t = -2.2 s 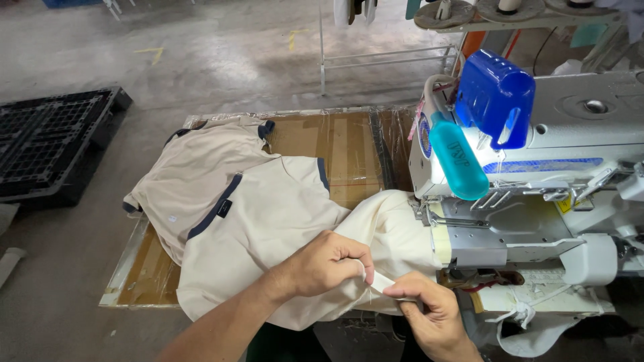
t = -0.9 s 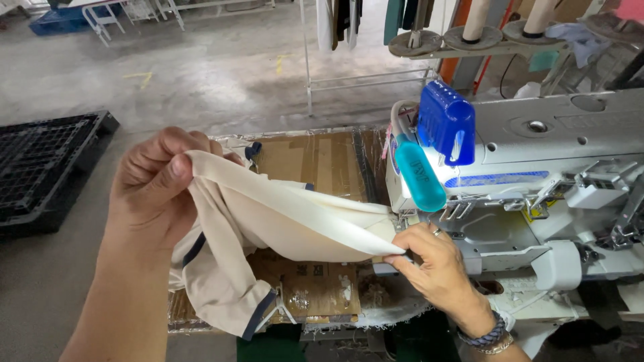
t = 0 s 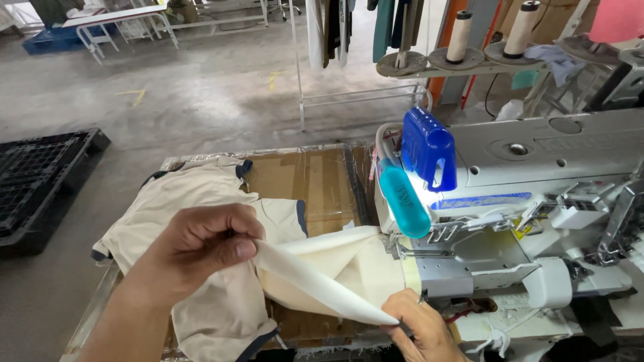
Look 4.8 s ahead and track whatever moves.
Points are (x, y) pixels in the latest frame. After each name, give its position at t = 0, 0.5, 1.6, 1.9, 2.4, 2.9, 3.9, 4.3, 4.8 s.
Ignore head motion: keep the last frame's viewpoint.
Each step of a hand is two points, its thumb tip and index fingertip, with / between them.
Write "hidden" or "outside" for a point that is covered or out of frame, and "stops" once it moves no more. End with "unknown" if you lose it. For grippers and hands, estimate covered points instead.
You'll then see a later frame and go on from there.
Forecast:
beige T-shirt with navy trim: (264, 282) (303, 280) (278, 253) (270, 248) (290, 278) (281, 281) (286, 286) (308, 292) (306, 295)
left hand: (253, 246)/(259, 246) (315, 262)/(308, 268) (357, 316)/(350, 311) (353, 294)/(337, 290) (292, 245)/(298, 245) (239, 284)/(231, 277) (273, 262)/(258, 273) (310, 287)/(315, 290) (330, 277)/(317, 283)
right hand: (388, 322)/(384, 325) (390, 325)/(382, 314) (388, 319)/(389, 324) (384, 327)/(391, 323) (384, 319)/(391, 316) (384, 308)/(378, 288) (389, 324)/(382, 320) (391, 323)/(385, 317) (385, 324)/(382, 317)

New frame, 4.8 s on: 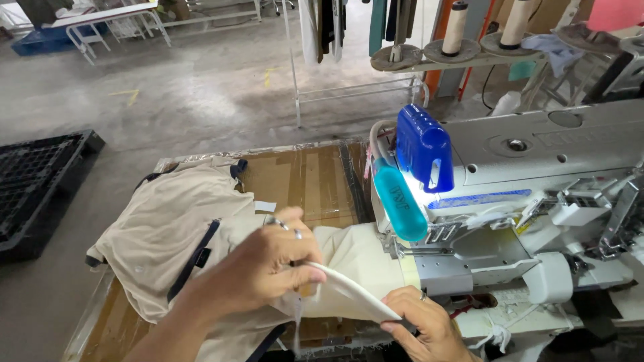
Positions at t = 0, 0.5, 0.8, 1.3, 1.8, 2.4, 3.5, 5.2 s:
beige T-shirt with navy trim: (302, 297) (258, 272) (261, 278) (264, 283) (258, 281) (250, 281) (238, 287) outside
left hand: (326, 278)/(312, 284) (368, 294)/(354, 294) (390, 328)/(375, 314) (373, 311)/(383, 278) (372, 290)/(376, 257) (370, 287)/(374, 256) (335, 237)/(339, 245) outside
right hand: (383, 323)/(380, 316) (387, 324)/(386, 318) (389, 325)/(382, 319) (406, 304)/(401, 299) (398, 284)/(394, 281) (398, 281)/(395, 279) (413, 288)/(413, 279) outside

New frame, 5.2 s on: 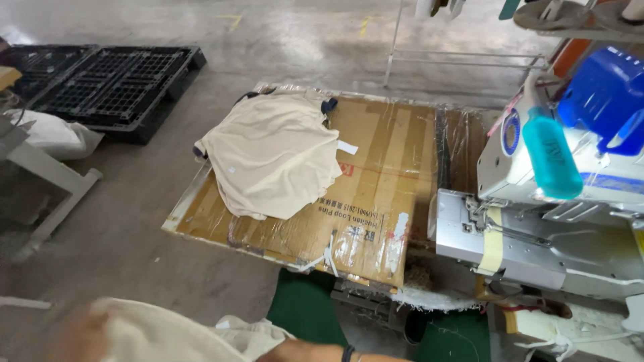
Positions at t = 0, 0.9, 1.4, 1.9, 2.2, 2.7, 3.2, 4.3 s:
beige T-shirt with navy trim: (171, 337) (248, 323) stops
beige T-shirt with navy trim: (272, 156) (282, 147) (279, 144) (284, 144) (280, 140) (286, 147) (279, 141) (285, 164)
left hand: (117, 314)/(110, 322) (225, 142)/(239, 151) (273, 192)/(277, 164) (256, 121)/(257, 128) (292, 188)/(292, 166) (275, 151)/(279, 152) (289, 192)/(291, 185) (227, 174)/(228, 158)
right hand: (265, 359)/outside (328, 282)/(313, 279) (293, 237)/(287, 232) (302, 221)/(282, 229) (295, 228)/(286, 226) (294, 232)/(287, 229) (294, 233)/(288, 229) (355, 165)/(339, 164)

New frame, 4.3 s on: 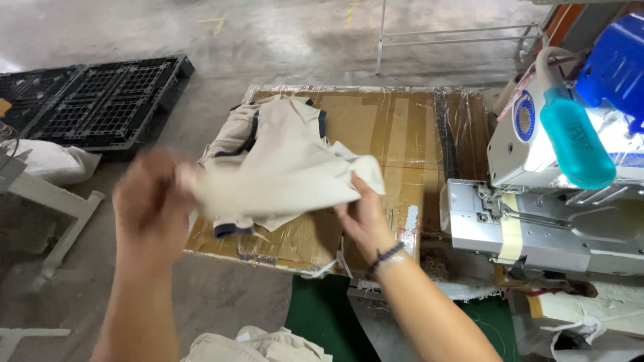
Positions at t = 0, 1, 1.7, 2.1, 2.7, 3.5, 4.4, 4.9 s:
beige T-shirt with navy trim: (282, 176) (291, 208) (289, 211) (292, 210) (293, 206) (291, 206) (285, 205) (285, 208)
left hand: (222, 195)/(221, 179) (382, 287)/(371, 285) (349, 272)/(349, 236) (295, 268)/(316, 250) (336, 292)/(361, 258) (339, 275)/(349, 254) (325, 255)/(314, 258) (318, 258)/(324, 259)
right hand: (355, 167)/(339, 167) (382, 271)/(379, 259) (391, 264)/(390, 250) (416, 276)/(399, 262) (360, 282)/(358, 271) (358, 278)/(350, 272) (356, 262)/(358, 264) (357, 262)/(358, 260)

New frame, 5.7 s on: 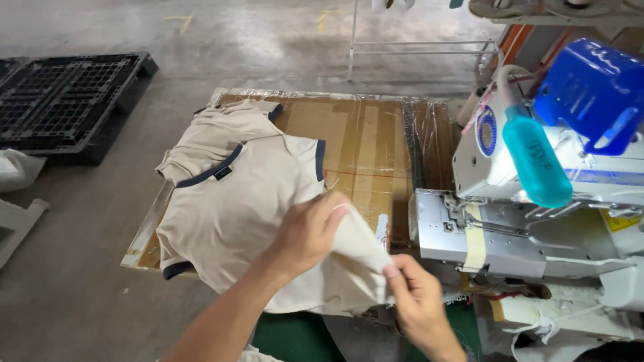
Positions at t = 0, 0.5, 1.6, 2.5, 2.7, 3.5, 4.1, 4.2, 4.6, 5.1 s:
beige T-shirt with navy trim: (267, 221) (298, 222) (309, 217) (302, 223) (307, 226) (313, 229) (306, 224) (307, 225) (308, 226) (314, 221)
left hand: (343, 208)/(346, 211) (439, 190)/(431, 189) (436, 180)/(432, 183) (439, 182)/(429, 177) (400, 283)/(408, 275) (391, 271)/(386, 266) (413, 288)/(405, 284) (410, 283)/(409, 280) (390, 268)/(402, 286) (383, 299)/(384, 287)
right hand: (388, 269)/(378, 271) (475, 264)/(466, 249) (474, 271)/(469, 247) (466, 272)/(462, 248) (466, 296)/(456, 285) (430, 303)/(431, 311) (424, 297)/(431, 298) (430, 296)/(432, 295) (432, 297)/(420, 296) (425, 311)/(405, 309)

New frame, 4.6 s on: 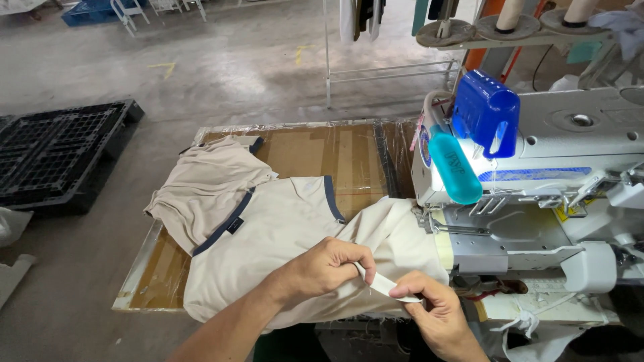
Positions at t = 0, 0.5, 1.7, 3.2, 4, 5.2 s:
beige T-shirt with navy trim: (284, 241) (289, 236) (301, 207) (320, 245) (317, 225) (323, 253)
left hand: (358, 271)/(369, 285) (356, 301)/(357, 290) (249, 128)/(256, 129) (334, 212)/(325, 219) (396, 262)/(392, 265) (330, 222)/(331, 224)
right hand: (403, 295)/(392, 295) (395, 307)/(376, 307) (435, 232)/(430, 213) (423, 294)/(413, 285) (427, 292)/(418, 286) (421, 270)/(410, 240)

